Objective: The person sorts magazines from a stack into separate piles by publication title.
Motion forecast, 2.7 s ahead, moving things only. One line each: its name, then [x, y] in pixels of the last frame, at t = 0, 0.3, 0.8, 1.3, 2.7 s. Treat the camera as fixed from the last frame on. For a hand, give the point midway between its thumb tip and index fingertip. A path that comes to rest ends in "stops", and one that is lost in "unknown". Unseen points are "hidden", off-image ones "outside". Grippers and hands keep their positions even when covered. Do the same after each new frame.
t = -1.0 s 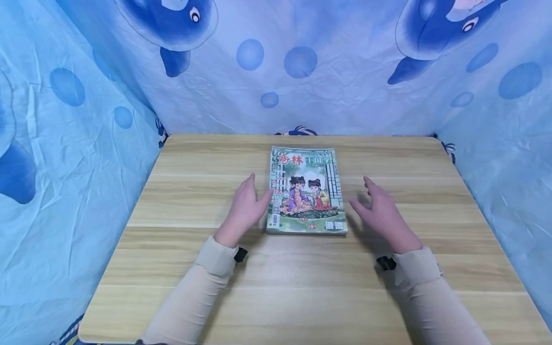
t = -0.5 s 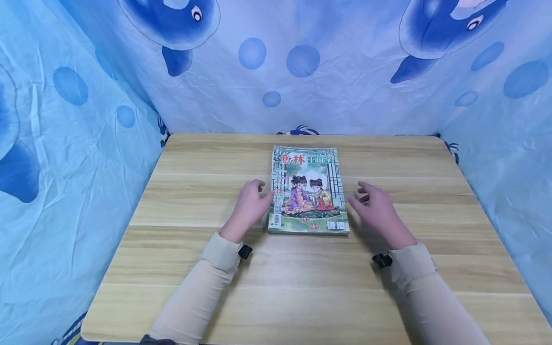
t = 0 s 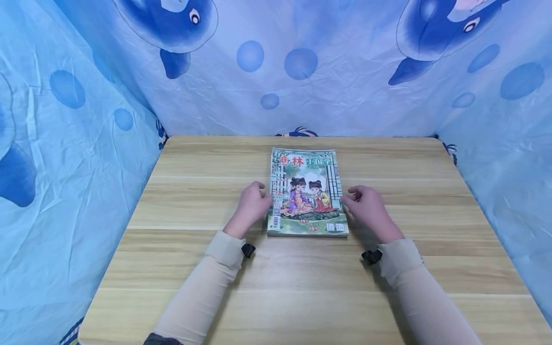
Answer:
green illustrated Yilin magazine: [306, 191] [306, 190] [306, 191] [306, 189] [326, 186]
left hand: [263, 192] [264, 194] [266, 195] [267, 195] [290, 186]

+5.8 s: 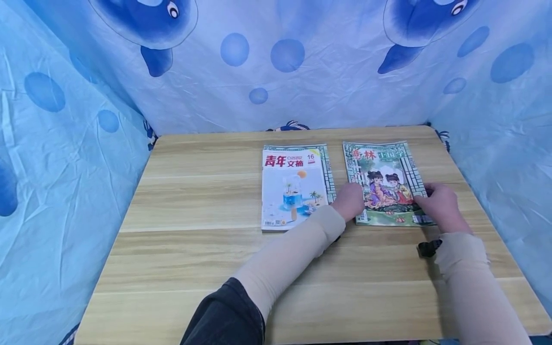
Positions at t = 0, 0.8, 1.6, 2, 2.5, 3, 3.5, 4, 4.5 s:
left hand: [356, 204] [356, 190] [294, 168] [260, 174] [254, 181] [255, 185] [257, 189] [261, 192] [263, 188]
right hand: [419, 193] [411, 178] [363, 175] [347, 178] [337, 185] [330, 189] [325, 190] stops

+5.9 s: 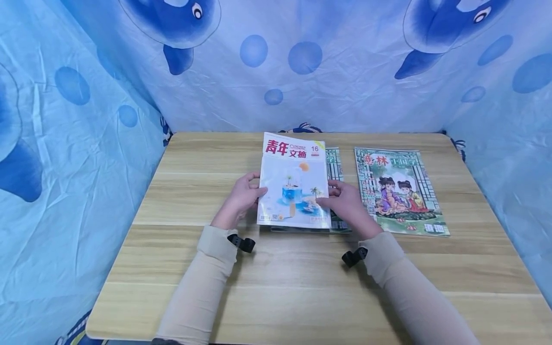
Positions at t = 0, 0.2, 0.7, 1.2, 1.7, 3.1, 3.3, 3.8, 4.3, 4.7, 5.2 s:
white Youth Digest magazine: [294, 181] [288, 180] [265, 181] [241, 183] [229, 184] stops
left hand: [260, 182] [253, 181] [230, 183] [207, 185] [196, 186] [189, 187] [189, 175] [222, 166] [244, 173] [251, 177] [258, 179]
right hand: [318, 189] [311, 188] [288, 185] [263, 185] [254, 186] [247, 188] [250, 183] [275, 172] [317, 173] [334, 178] [341, 182]

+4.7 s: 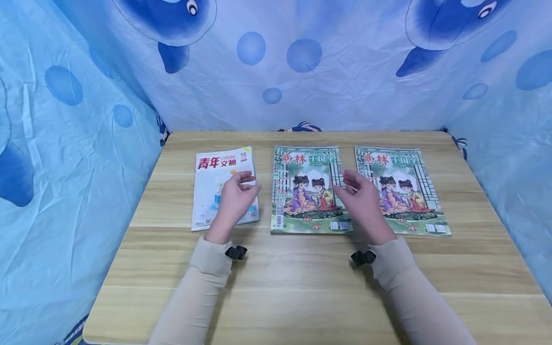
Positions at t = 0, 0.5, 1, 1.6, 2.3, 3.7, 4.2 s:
left hand: [250, 178] [257, 180] [264, 182] [269, 191] [274, 191] [275, 184] [277, 180]
right hand: [335, 179] [342, 183] [343, 185] stops

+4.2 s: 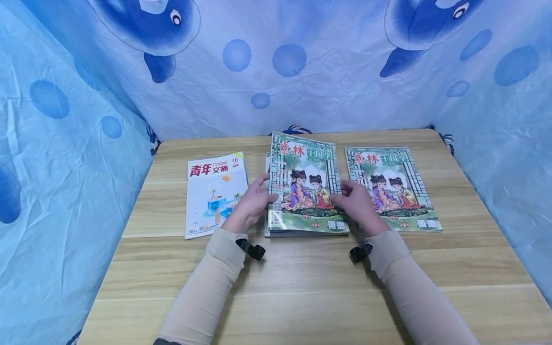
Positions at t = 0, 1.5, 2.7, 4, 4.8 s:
green illustrated Yilin magazine: [306, 184] [361, 181] [396, 185] stops
left hand: [269, 183] [322, 179] [357, 183] [355, 198] [356, 198]
right hand: [333, 189] [390, 190] [424, 191] [425, 193] [429, 186]

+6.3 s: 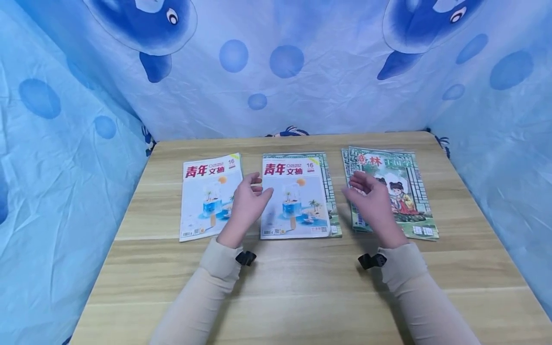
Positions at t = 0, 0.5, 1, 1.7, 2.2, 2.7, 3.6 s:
left hand: [261, 180] [255, 187] [256, 188] [261, 195] [261, 192] [265, 192] [257, 187]
right hand: [345, 179] [335, 188] [326, 193] [321, 195] [320, 196] [320, 197] [315, 197]

